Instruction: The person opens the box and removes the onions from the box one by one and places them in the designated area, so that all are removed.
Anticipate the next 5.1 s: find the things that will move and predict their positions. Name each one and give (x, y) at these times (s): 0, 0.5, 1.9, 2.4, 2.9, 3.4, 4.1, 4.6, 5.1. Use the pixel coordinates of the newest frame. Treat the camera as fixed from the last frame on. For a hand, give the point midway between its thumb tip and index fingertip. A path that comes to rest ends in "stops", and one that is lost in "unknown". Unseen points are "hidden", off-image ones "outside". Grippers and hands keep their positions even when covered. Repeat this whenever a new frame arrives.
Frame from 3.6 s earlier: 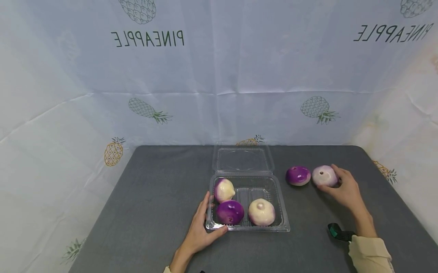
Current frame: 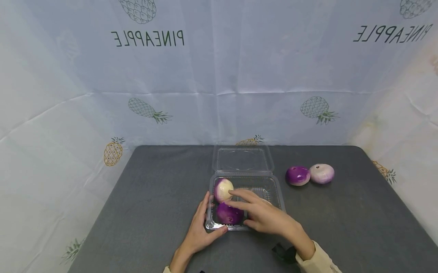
large purple onion: (230, 212) (230, 212) (232, 206) (238, 196) (242, 191) (246, 190) (258, 186) (270, 181) (282, 176)
right hand: (235, 216) (232, 217) (231, 210) (237, 199) (241, 193) (243, 193) (256, 187) (269, 182) (281, 177)

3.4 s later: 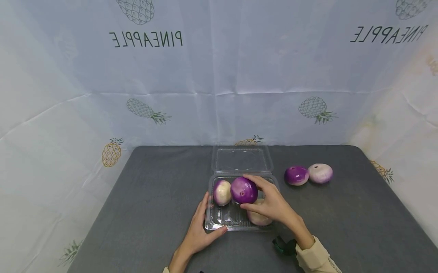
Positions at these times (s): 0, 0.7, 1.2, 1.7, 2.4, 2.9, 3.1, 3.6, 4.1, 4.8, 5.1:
large purple onion: (244, 190) (257, 186) (268, 181) (280, 176) (302, 172) (323, 167) (333, 167) (348, 168) (351, 174) (345, 178) (345, 179)
right hand: (242, 193) (254, 187) (267, 182) (280, 177) (302, 171) (326, 167) (336, 165) (353, 165) (354, 172) (349, 176) (349, 177)

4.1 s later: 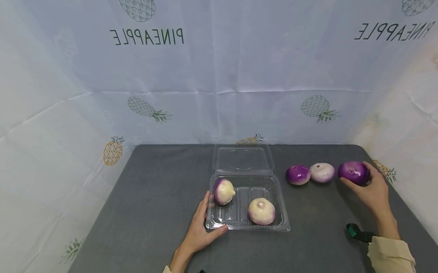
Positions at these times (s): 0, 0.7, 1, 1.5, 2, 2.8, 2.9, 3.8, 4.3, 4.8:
right hand: (357, 171) (352, 176) (352, 176) (352, 175) (354, 176) (336, 172) (331, 173) (288, 185) (267, 196) (259, 204)

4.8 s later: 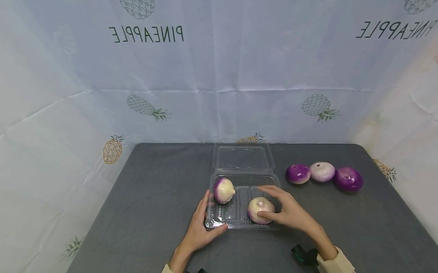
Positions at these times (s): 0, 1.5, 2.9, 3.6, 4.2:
cream white onion: (261, 210) (257, 207) (260, 198) (266, 196) (275, 197)
right hand: (259, 203) (253, 209) (255, 201) (262, 198) (270, 199)

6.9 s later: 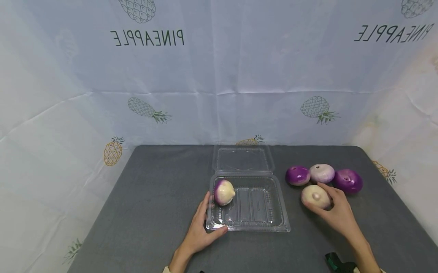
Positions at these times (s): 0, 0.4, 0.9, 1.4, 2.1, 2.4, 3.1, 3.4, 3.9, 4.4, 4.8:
right hand: (315, 196) (316, 196) (316, 197) (313, 196) (317, 194) (315, 190) (280, 186) (263, 187) (242, 189) (225, 192) (222, 193)

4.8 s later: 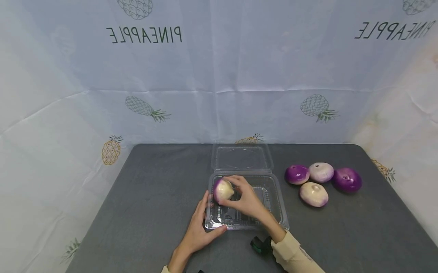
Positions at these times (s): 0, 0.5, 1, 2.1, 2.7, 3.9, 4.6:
purple and cream onion: (223, 191) (223, 194) (224, 196) (232, 191) (242, 189) (260, 189) (278, 190)
right hand: (221, 193) (218, 195) (218, 197) (228, 192) (239, 190) (259, 191) (276, 191)

